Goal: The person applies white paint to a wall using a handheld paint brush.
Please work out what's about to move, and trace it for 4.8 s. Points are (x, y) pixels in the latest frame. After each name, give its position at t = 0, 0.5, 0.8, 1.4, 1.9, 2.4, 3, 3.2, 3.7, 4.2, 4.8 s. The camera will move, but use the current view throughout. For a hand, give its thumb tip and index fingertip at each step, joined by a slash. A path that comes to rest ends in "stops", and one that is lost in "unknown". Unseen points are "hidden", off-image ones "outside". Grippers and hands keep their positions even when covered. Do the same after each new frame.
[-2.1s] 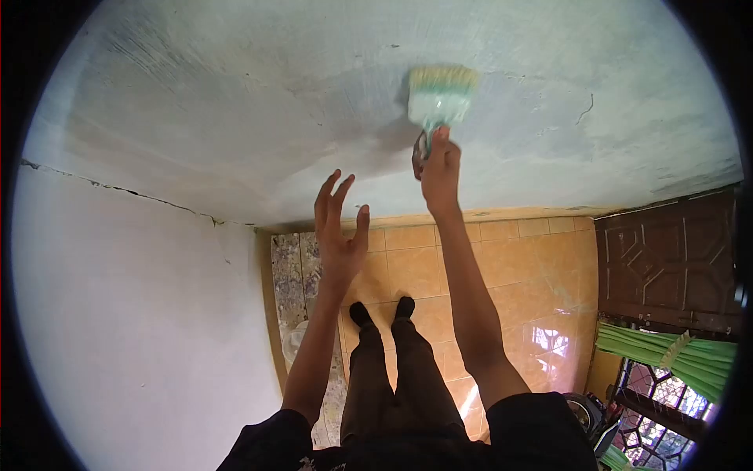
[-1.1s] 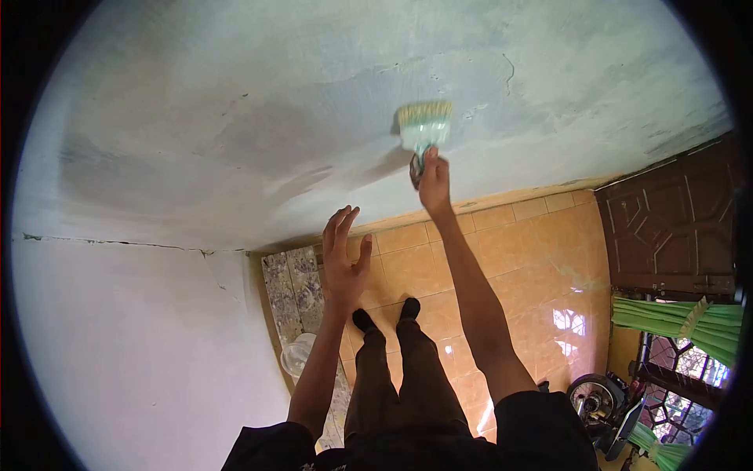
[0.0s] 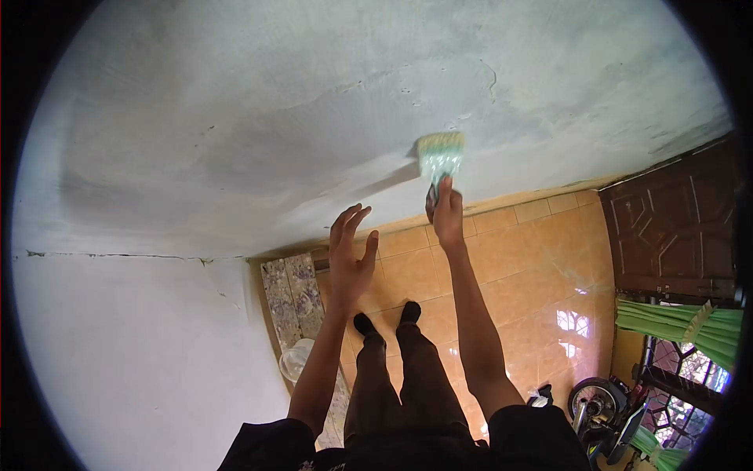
wide green paint brush: (441, 161) (470, 158) (487, 117) (469, 127) (465, 119) (452, 138) (369, 298) (339, 302) (295, 366) (290, 375) (295, 361)
left hand: (373, 233)/(367, 211) (393, 232)/(388, 208) (396, 229)/(393, 204) unknown
right hand: (448, 172)/(435, 199) (478, 172)/(470, 201) (492, 136)/(474, 168) (477, 146)/(460, 179) (472, 139)/(452, 173) (460, 155)/(446, 190) (376, 312)/(383, 331) (350, 319)/(361, 332) (306, 379)/(315, 370) (299, 379)/(299, 365) (297, 364)/(298, 361)

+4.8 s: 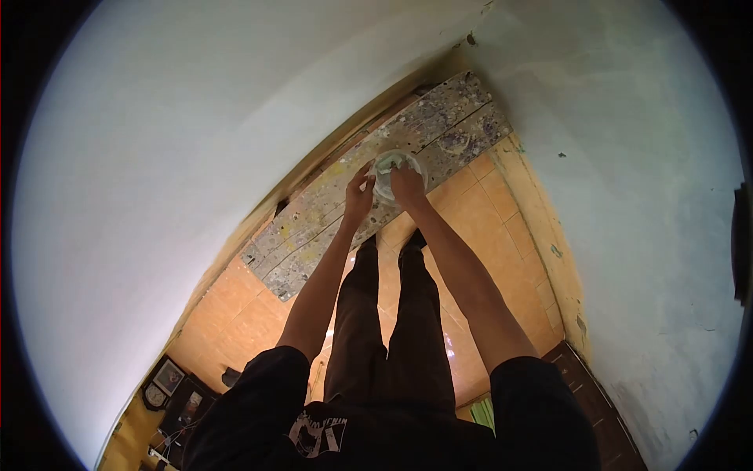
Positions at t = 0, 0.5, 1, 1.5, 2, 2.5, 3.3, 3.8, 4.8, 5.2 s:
wide green paint brush: (397, 170) (391, 174) (392, 178) (390, 190) (390, 192) (400, 187) (398, 180) stops
left hand: (374, 174)/(371, 161) (373, 173)/(369, 159) (375, 177)/(374, 163) (382, 181)/(383, 169) stops
right hand: (395, 174)/(397, 173) (393, 182)/(394, 183) (394, 188)/(392, 186) (392, 185)/(397, 181) (396, 192)/(402, 191) (404, 196)/(407, 195) (400, 192)/(402, 190) (396, 190)/(401, 182) (397, 193)/(399, 195) (402, 189)/(404, 190)

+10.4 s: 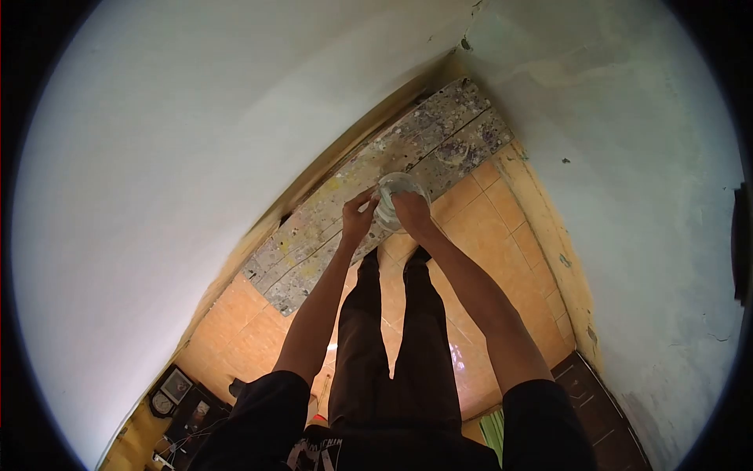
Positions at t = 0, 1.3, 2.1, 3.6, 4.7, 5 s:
wide green paint brush: (391, 198) (429, 230) (636, 371) hidden hidden hidden
left hand: (379, 197)/(376, 185) (371, 201)/(363, 187) (535, 307)/(532, 292) unknown
right hand: (399, 202)/(399, 203) (438, 255)/(443, 260) (608, 403)/(605, 386) unknown

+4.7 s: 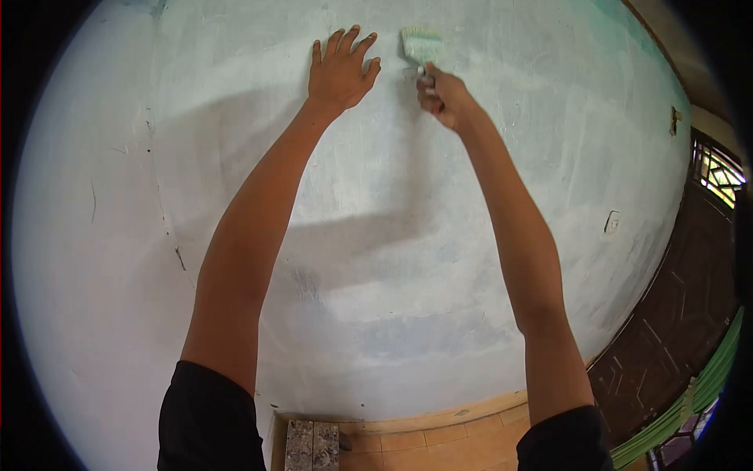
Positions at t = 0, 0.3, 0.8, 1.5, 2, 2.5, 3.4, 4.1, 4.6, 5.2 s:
wide green paint brush: (422, 49) (440, 65) (458, 65) (469, 59) (482, 51) (492, 90) (462, 229) (477, 220) (503, 259) (520, 271)
left hand: (373, 61)/(373, 35) (376, 61)/(373, 35) (380, 63)/(373, 35) (391, 67)/(373, 35) (393, 69)/(375, 34) (393, 72)/(374, 35) (400, 79)/(370, 38) (407, 287)/(401, 274) (427, 334)/(424, 328) (462, 327)/(461, 315)
right hand: (428, 64)/(422, 79) (445, 80)/(436, 96) (467, 80)/(462, 98) (477, 72)/(469, 87) (491, 61)/(484, 79) (499, 104)/(492, 123) (467, 249)/(460, 265) (479, 238)/(472, 255) (506, 279)/(498, 294) (522, 287)/(517, 301)

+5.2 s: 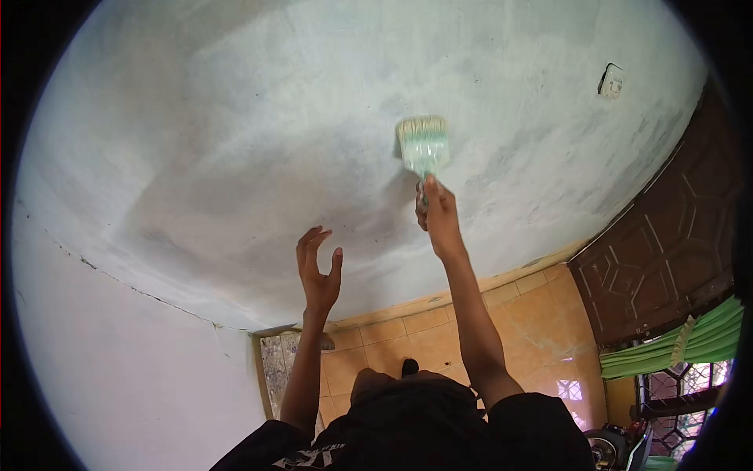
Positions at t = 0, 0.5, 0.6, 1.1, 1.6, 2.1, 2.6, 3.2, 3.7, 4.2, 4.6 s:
wide green paint brush: (425, 151) (432, 148) (432, 184) (440, 186) (434, 198) (434, 209) (425, 217) (433, 205) (436, 202) (441, 195) (449, 202)
left hand: (337, 250)/(328, 234) (344, 222)/(316, 195) (351, 221)/(317, 192) (353, 218)/(315, 192) unknown
right hand: (430, 180)/(425, 204) (438, 167)/(428, 196) (437, 202)/(429, 228) (446, 203)/(439, 229) (443, 211)/(440, 238) (443, 224)/(439, 248) (431, 234)/(426, 254) (440, 228)/(439, 250) (446, 217)/(444, 241) (451, 215)/(448, 238) (456, 220)/(454, 244)

